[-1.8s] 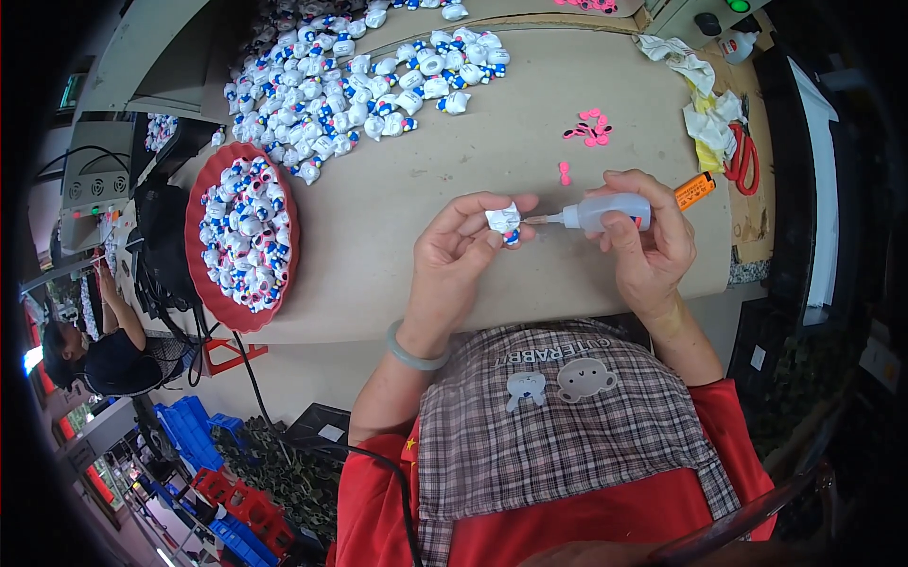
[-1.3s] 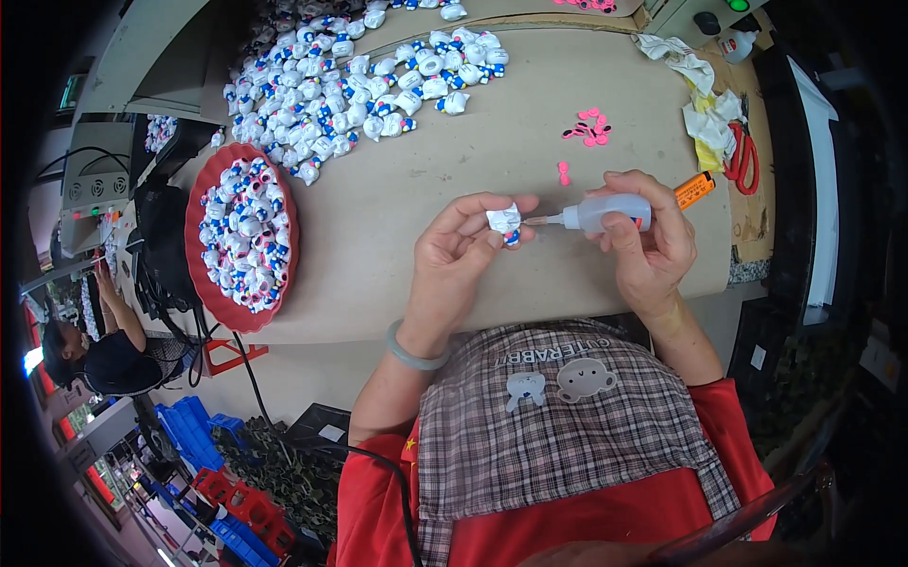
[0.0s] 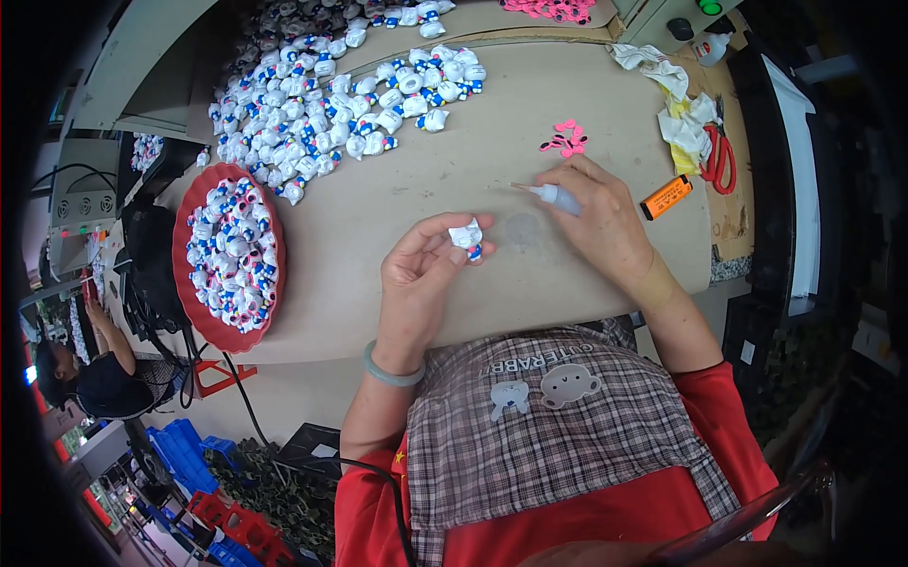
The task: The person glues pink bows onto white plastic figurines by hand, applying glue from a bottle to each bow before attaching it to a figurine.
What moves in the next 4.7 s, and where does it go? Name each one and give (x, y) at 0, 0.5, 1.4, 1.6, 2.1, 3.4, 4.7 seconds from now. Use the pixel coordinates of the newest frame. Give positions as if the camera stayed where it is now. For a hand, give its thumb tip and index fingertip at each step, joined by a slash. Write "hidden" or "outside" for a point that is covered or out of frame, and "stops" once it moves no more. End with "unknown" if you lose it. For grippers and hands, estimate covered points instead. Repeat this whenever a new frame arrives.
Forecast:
translucent glue bottle: (559, 198) (590, 193) (561, 238) (558, 243) (557, 241) (571, 221) (582, 205)
white and blue figurine: (467, 238) (490, 239) (504, 239) (501, 243) (498, 240) hidden hidden
small pink bow: (539, 198) (537, 213) (512, 245) (505, 249) (504, 249) hidden hidden
left hand: (462, 250)/(468, 218) (486, 246)/(490, 212) (508, 256)/(503, 220) (507, 255)/(503, 225) (496, 251)/(497, 220) (296, 221)/(285, 191) (459, 232)/(465, 210)
right hand: (557, 199)/(553, 182) (553, 208)/(547, 208) (521, 241)/(523, 231) (520, 243)/(537, 235) (516, 243)/(538, 234) (538, 228)/(549, 227) (572, 209)/(567, 189)

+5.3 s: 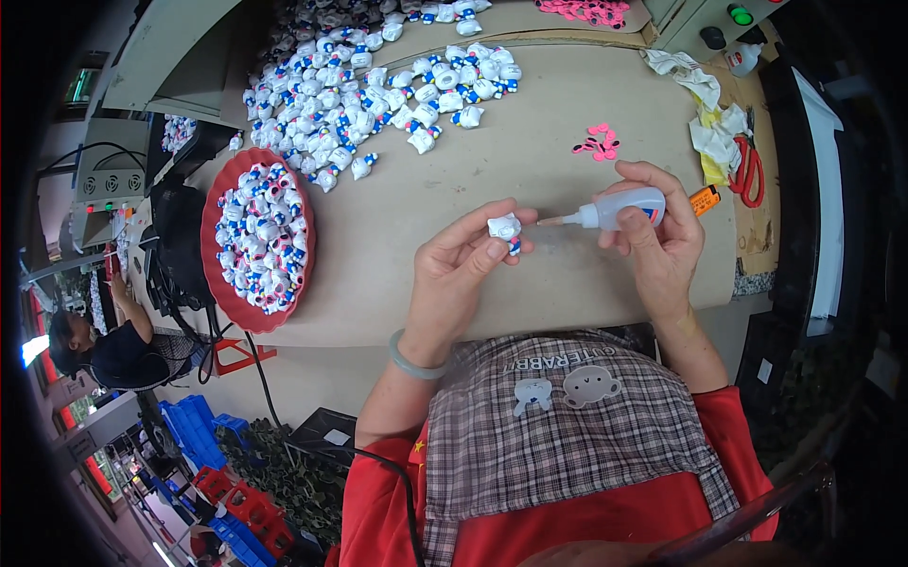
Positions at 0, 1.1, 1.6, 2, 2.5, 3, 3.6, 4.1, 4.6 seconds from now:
translucent glue bottle: (624, 210) (605, 229) (609, 227) (605, 230) (617, 227) (615, 227) stops
right hand: (616, 210)/(621, 168) (600, 231)/(606, 185) (605, 228)/(613, 184) (599, 233)/(608, 187) (616, 230)/(621, 183) stops

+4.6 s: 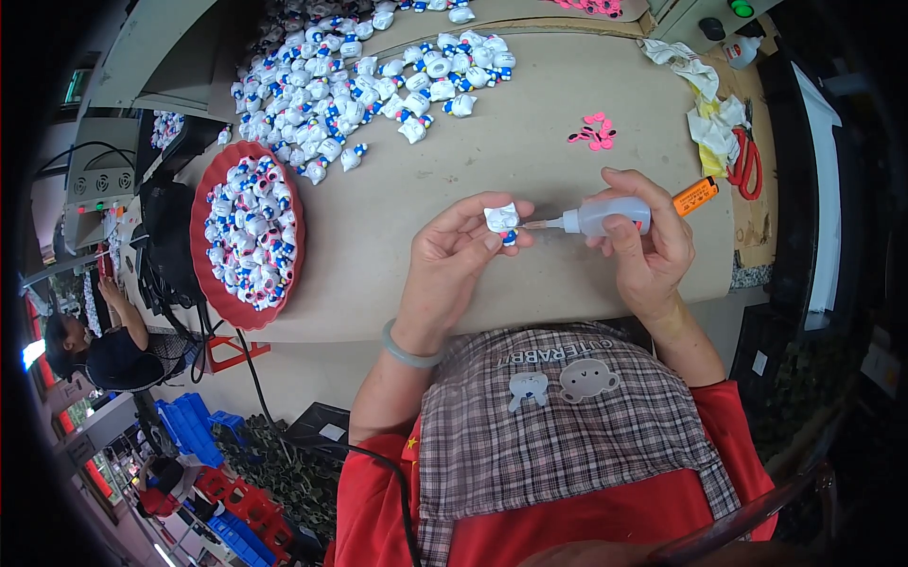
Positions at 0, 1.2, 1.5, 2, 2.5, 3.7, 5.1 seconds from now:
translucent glue bottle: (607, 217) (638, 158) (609, 153) (614, 167) (610, 225) (588, 241) (569, 222)
white and blue figurine: (502, 223) (504, 229) (504, 230) (504, 232) (526, 230) (529, 237) (454, 226)
small pink bow: hidden hidden hidden hidden (552, 241) (530, 247) hidden
right hand: (606, 216)/(609, 173) (623, 152)/(627, 138) (602, 157)/(608, 141) (614, 173)/(609, 152) (571, 238)/(569, 231) (546, 242)/(566, 228) (526, 236)/(528, 212)

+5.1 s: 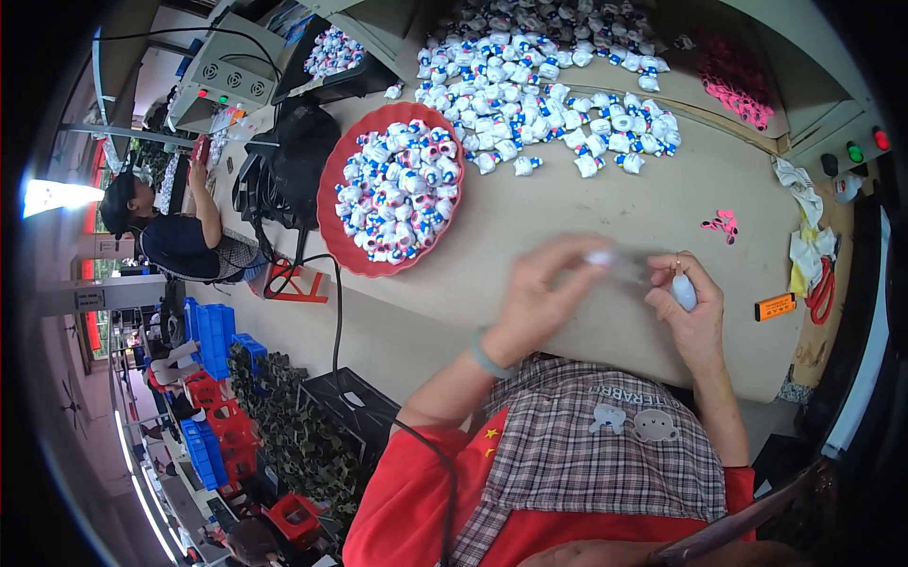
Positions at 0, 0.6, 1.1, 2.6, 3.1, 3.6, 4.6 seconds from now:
translucent glue bottle: (684, 291) (699, 298) (709, 294) (723, 296) stops
white and blue figurine: (589, 166) (589, 163) (614, 219) (636, 270) stops
left hand: (591, 265)/(597, 245) (576, 180)/(586, 160) (615, 227)/(620, 203) (639, 279)/(644, 251) (639, 276)/(646, 252) (636, 273)/(644, 246) (629, 272)/(645, 245)
right hand: (648, 289)/(656, 270) (666, 298)/(671, 283) (695, 292)/(700, 266) (716, 298)/(735, 264) (707, 297)/(730, 263) (715, 298)/(736, 264) (715, 296)/(733, 265)

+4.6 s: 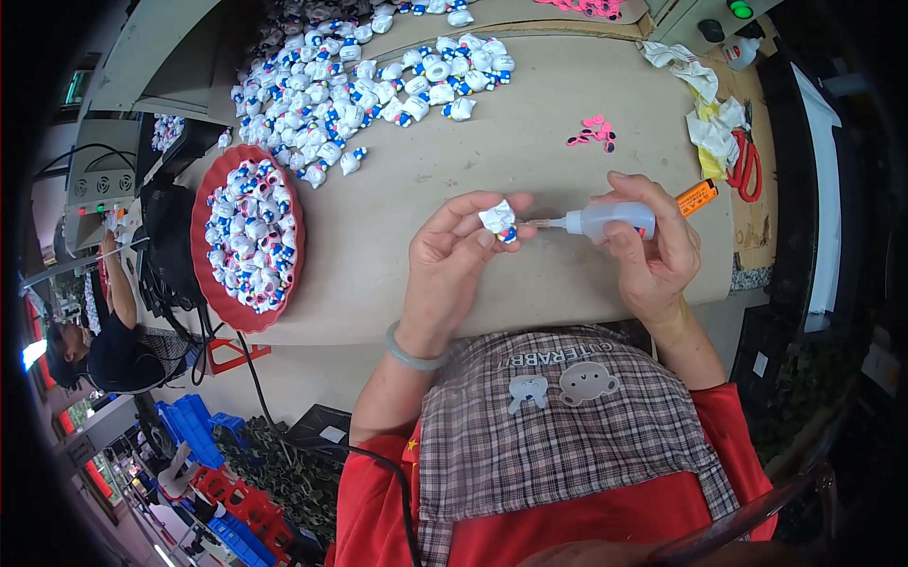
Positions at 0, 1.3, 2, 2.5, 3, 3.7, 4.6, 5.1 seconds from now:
translucent glue bottle: (610, 220) (637, 160) (590, 160) (605, 173) (584, 224) (573, 227) (580, 215) (520, 190)
white and blue figurine: (499, 221) (506, 227) (499, 228) (494, 227) (507, 229) (516, 232) (512, 231) (449, 231)
small pink bow: hidden hidden hidden (560, 172) (521, 239) (522, 239) hidden hidden
left hand: (493, 231)/(501, 195) (498, 236)/(509, 202) (490, 236)/(501, 202) (484, 233)/(495, 200) (502, 238)/(507, 201) (517, 249)/(519, 211) (509, 239)/(513, 218) (455, 243)/(450, 215)
right hand: (601, 224)/(615, 179) (612, 157)/(619, 141) (587, 164)/(578, 148) (575, 179)/(577, 169) (538, 243)/(539, 231) (541, 237)/(546, 229) (542, 223)/(551, 210) (484, 210)/(482, 187)

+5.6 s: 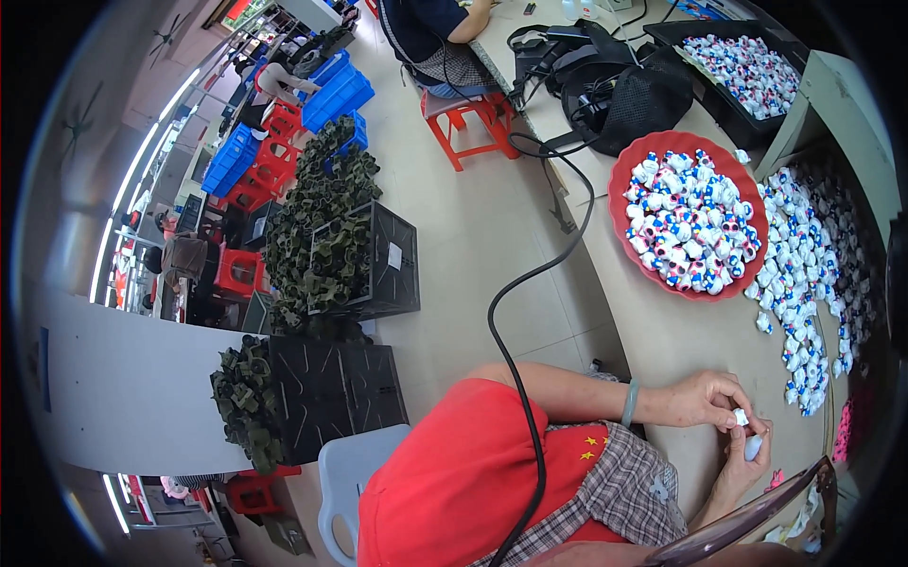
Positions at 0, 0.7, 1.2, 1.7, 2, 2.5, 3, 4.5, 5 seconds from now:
translucent glue bottle: (753, 447) (749, 447) (752, 445) (751, 450) (754, 484) (752, 509) (748, 516) (757, 507) (757, 507)
white and blue figurine: (741, 417) (738, 417) (741, 417) (742, 417) (739, 304) hidden hidden hidden hidden
white and blue figurine: (792, 393) (792, 393) (792, 393) (792, 393) (792, 393) (792, 393) hidden (743, 449) (743, 446)
left hand: (732, 424)/(746, 417) (732, 423)/(744, 416) (739, 416)/(747, 413) (738, 417)/(747, 412) (732, 310)/(748, 298) (767, 326)/(787, 322) (776, 396)/(791, 398) (734, 454)/(750, 442) (733, 451)/(750, 438)
right hand: (737, 423)/(745, 417) (735, 423)/(743, 418) (738, 423)/(743, 420) (741, 429)/(746, 424) (749, 463)/(755, 459) (750, 485)/(754, 485) (746, 495)/(749, 494) (756, 505)/(774, 497) (755, 503)/(774, 498)

